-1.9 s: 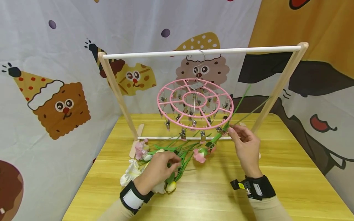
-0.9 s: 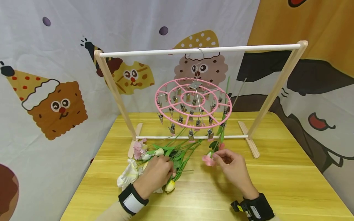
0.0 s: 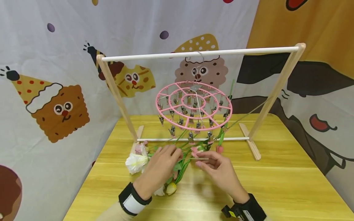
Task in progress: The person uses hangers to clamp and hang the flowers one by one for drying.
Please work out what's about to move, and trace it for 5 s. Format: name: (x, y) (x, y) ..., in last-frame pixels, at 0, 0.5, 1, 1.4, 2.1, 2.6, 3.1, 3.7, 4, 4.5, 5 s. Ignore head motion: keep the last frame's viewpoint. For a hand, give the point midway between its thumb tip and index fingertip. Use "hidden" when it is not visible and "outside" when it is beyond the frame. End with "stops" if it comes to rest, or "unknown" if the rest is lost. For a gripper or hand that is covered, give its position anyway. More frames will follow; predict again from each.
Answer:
large white flower: (137, 162) (147, 160) (146, 159) (159, 169) (150, 152) (153, 156) (181, 161) (161, 144) stops
left hand: (180, 161) (194, 154) (188, 148) (186, 135) (192, 138) stops
right hand: (199, 160) (204, 154) (206, 151) (211, 151) (218, 146) (218, 145) (222, 143) (223, 142) (222, 143) stops

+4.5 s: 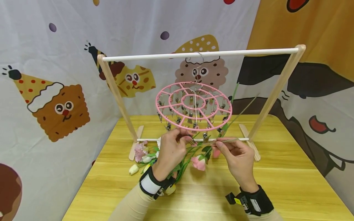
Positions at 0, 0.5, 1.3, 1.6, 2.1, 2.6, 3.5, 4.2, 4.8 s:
large white flower: (159, 144) (157, 146) (157, 148) (159, 148) (168, 156) (177, 164) (189, 157) (206, 157) (209, 150)
left hand: (191, 137) (193, 137) (194, 138) (200, 137) (198, 139) (192, 147) (177, 155) (174, 159) (178, 160)
right hand: (221, 143) (219, 142) (220, 143) (222, 141) (225, 139) (229, 134) (241, 123) (242, 114) (241, 134)

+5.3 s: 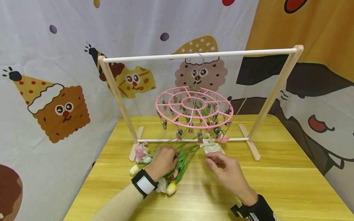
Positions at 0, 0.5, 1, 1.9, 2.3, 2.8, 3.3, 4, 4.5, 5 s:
blue rose: hidden hidden hidden hidden hidden hidden (180, 158) (183, 167) stops
left hand: (178, 161) (179, 161) (174, 160) (185, 163) (193, 160) (196, 158) (193, 152) (197, 137) stops
right hand: (208, 160) (205, 157) (208, 154) (204, 158) (213, 150) (218, 145) (219, 144) (219, 142) (216, 142) (213, 143)

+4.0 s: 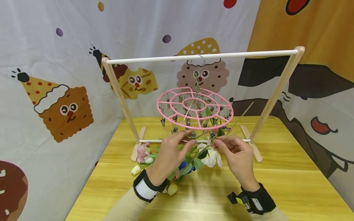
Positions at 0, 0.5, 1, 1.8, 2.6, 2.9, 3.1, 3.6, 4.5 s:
blue rose: (183, 165) (184, 166) (182, 167) hidden hidden hidden hidden hidden (188, 159)
left hand: (197, 138) (200, 138) (198, 139) (194, 139) (194, 139) (196, 139) (197, 139) (196, 138) (188, 151)
right hand: (219, 142) (216, 143) (214, 143) (213, 146) (211, 146) (212, 146) (212, 145) (214, 143) (222, 139)

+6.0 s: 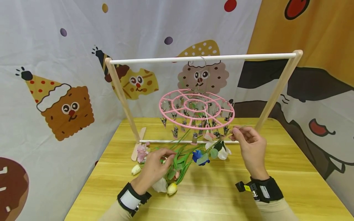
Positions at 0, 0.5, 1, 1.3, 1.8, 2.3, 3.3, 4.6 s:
peach tulip: (178, 175) (178, 175) (178, 175) (178, 175) (178, 175) hidden hidden (189, 170)
left hand: (176, 156) (174, 157) (176, 156) (183, 157) (190, 158) (194, 163) (193, 169) (192, 172)
right hand: (237, 130) (242, 126) (246, 127) (246, 134) (237, 145) (220, 153) (206, 158) (207, 164)

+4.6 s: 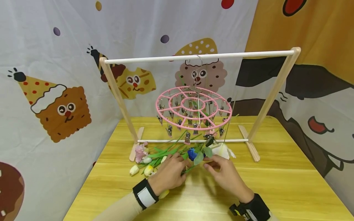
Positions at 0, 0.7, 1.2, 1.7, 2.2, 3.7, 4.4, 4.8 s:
peach tulip: (187, 171) (186, 173) (186, 175) (182, 171) (176, 177) (175, 173) stops
left hand: (190, 171) (188, 174) (190, 177) (191, 172) (190, 165) (182, 134) (189, 140) (190, 140)
right hand: (205, 164) (213, 165) (219, 170) (220, 165) (212, 158) (206, 150) stops

